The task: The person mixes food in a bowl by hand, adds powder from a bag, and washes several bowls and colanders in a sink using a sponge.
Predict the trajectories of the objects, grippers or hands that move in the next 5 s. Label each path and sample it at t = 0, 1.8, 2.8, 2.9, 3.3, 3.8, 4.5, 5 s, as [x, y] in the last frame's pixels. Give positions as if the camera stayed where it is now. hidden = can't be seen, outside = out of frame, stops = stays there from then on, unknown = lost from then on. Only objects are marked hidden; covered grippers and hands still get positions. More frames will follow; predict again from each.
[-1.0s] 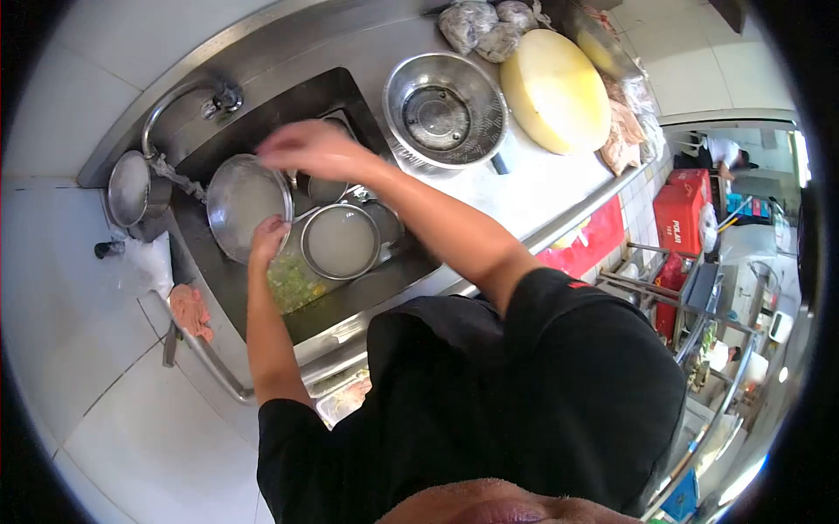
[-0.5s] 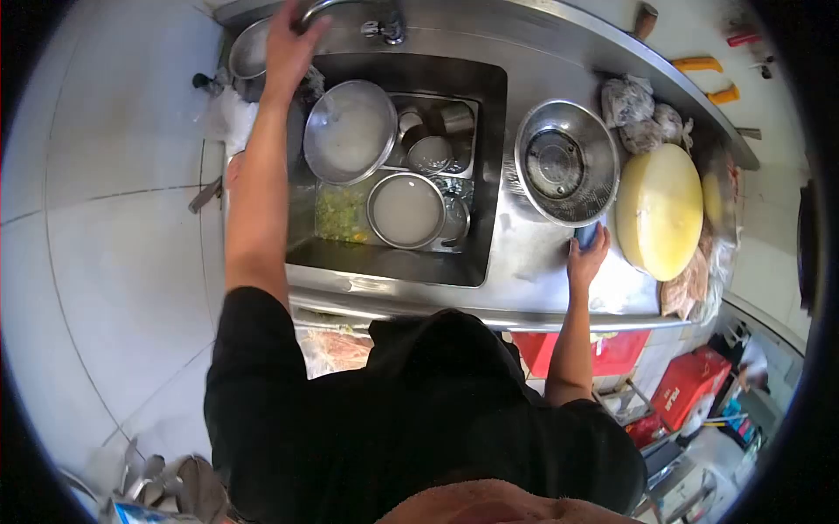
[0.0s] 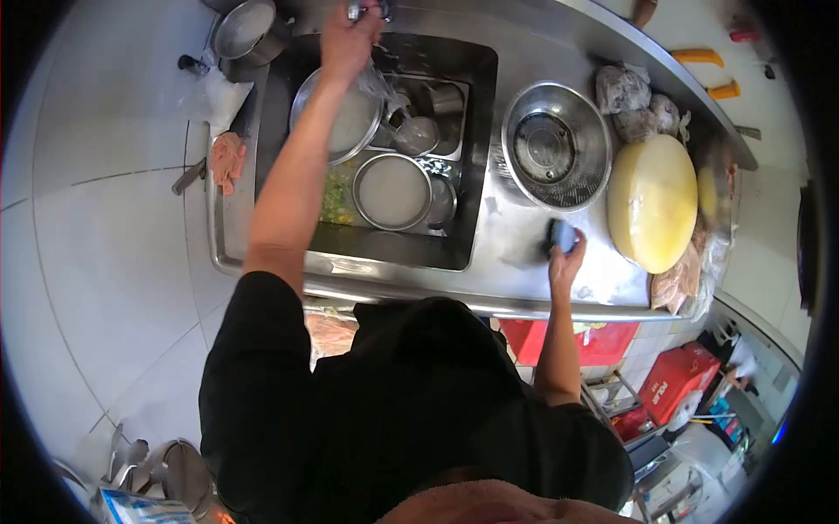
large steel mixing bowl: [340, 117] hidden [410, 174] [432, 173] [476, 188] [402, 167] [361, 151] [377, 139]
smaller steel bowl: hidden [314, 119] [321, 120] [325, 122] [359, 133] [302, 123] stops
blue sponge: [561, 236] hidden [503, 166] [528, 173] [579, 215] [512, 177] [339, 148] [336, 157]

